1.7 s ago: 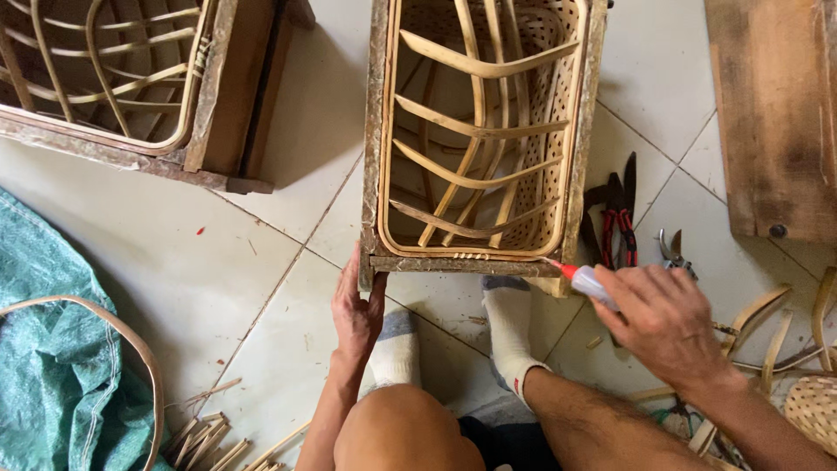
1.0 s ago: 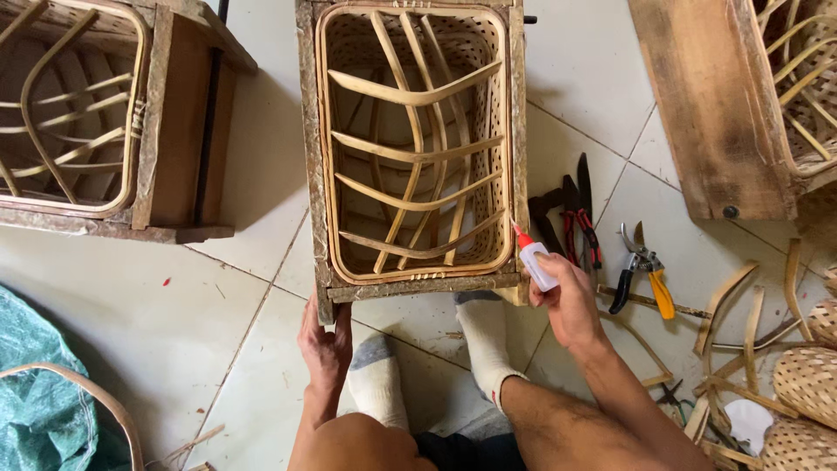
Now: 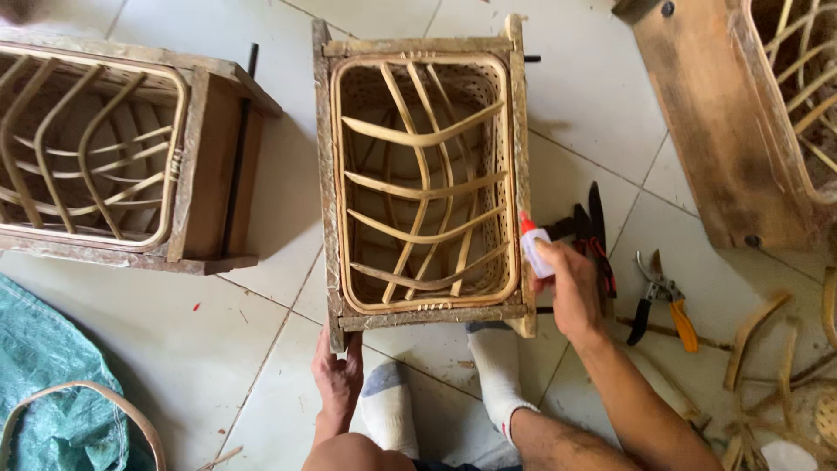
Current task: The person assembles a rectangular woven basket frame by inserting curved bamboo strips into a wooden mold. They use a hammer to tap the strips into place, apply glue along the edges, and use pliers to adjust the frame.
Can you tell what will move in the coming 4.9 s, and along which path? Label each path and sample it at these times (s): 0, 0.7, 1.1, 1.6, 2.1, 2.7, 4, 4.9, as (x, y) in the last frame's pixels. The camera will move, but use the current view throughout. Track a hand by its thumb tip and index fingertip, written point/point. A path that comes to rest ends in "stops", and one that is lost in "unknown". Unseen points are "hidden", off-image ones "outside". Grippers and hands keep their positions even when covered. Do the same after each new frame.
small white glue bottle with red cap: (536, 249) (527, 198) (521, 152) (517, 126) (583, 175) (670, 118) (529, 139) (529, 75)
left hand: (356, 329)/(338, 308) (353, 329)/(335, 309) (348, 329)/(334, 311) (346, 333)/(329, 314) (346, 331)/(332, 316) (338, 330)/(329, 316) (351, 329)/(330, 309) (350, 330)/(325, 309)
right hand: (546, 241)/(532, 254) (537, 190)/(524, 209) (530, 143)/(516, 166) (526, 120)/(513, 136) (578, 187)/(569, 169) (671, 146)/(668, 100) (549, 116)/(529, 113) (547, 53)/(540, 52)

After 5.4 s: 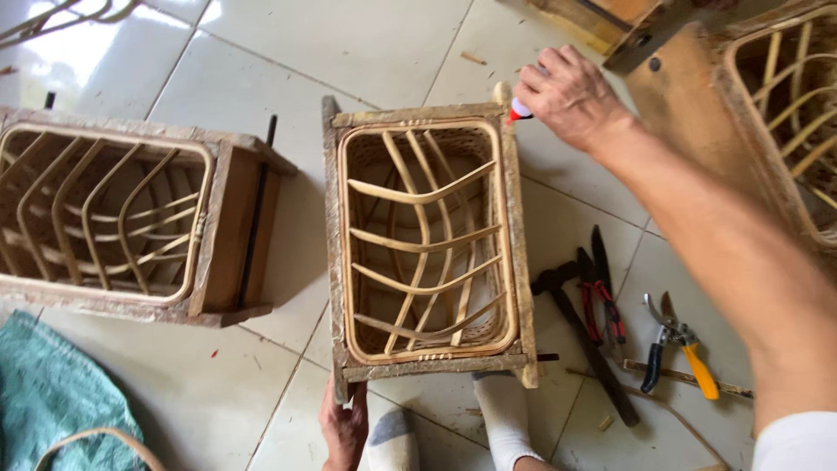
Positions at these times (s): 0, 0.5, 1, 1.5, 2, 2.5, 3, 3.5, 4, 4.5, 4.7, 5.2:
wooden mold with woven basket and bamboo strips: (424, 239) (425, 237) (455, 235) (455, 235) (423, 238) (441, 258) (460, 253) (413, 293) (408, 306) (426, 298) (418, 296) (394, 301)
small white glue bottle with red cap: (522, 107) (630, 271) (740, 346) (735, 323) (721, 319) stops
left hand: (361, 380)/(343, 361) (352, 372)/(342, 360) (316, 388)/(306, 345) (340, 206)/(328, 174) (348, 135)/(355, 96) (332, 178)/(330, 163) (352, 249)/(322, 257) (310, 382)/(294, 390) (285, 353)/(273, 337) (322, 267)/(319, 240) (330, 261)/(320, 234) (359, 247)/(352, 230)
right hand: (537, 92)/(532, 90) (621, 276)/(622, 268) (724, 348)/(736, 345) (716, 316)/(736, 313) (530, 407)/(553, 360) (576, 346)/(585, 315) (622, 246)/(625, 224) (616, 263)/(621, 254) (620, 349)/(629, 333) (643, 343)/(678, 330) (594, 337)/(604, 329) (596, 352)/(615, 334)

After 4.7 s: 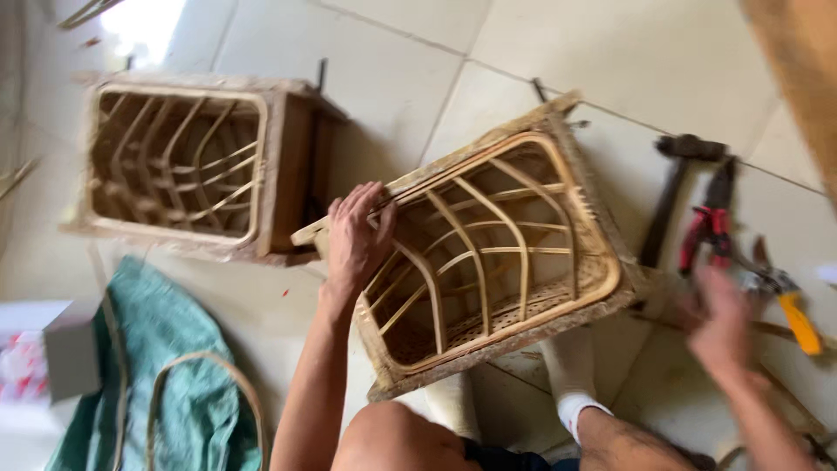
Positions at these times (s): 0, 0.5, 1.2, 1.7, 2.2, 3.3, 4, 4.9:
wooden mold with woven basket and bamboo strips: (480, 251) (455, 257) (463, 252) (472, 260) (462, 261) (493, 248) stops
red and black handled pliers: (710, 220) (710, 220) (731, 219) (763, 239) (602, 236) (407, 217) (403, 216) (506, 170)
left hand: (391, 211)/(381, 184) (420, 198)/(413, 181) (422, 192)/(414, 170) (409, 212)/(400, 191) (409, 199)/(427, 199) (414, 184)/(431, 195) (416, 179)/(432, 194) (407, 186)/(431, 187)
right hand: (683, 303)/(695, 295) (686, 318)/(710, 299) (684, 250)/(727, 224) (729, 251)/(735, 255) (634, 250)/(608, 228) (488, 234)/(493, 245) (481, 234)/(492, 238) (559, 185)/(576, 204)

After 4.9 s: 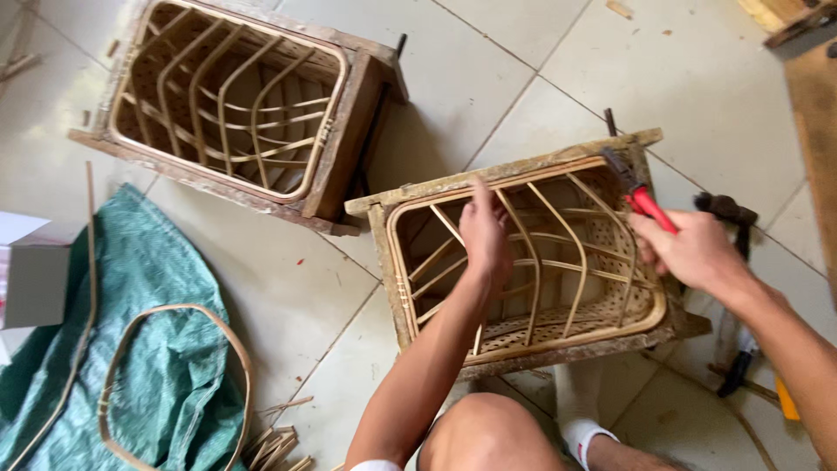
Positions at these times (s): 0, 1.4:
wooden mold with woven basket and bamboo strips: (523, 259) (540, 241)
red and black handled pliers: (643, 199) (704, 409)
left hand: (480, 180)/(494, 185) (447, 366)/(430, 340)
right hand: (635, 218)/(641, 239) (649, 380)/(653, 371)

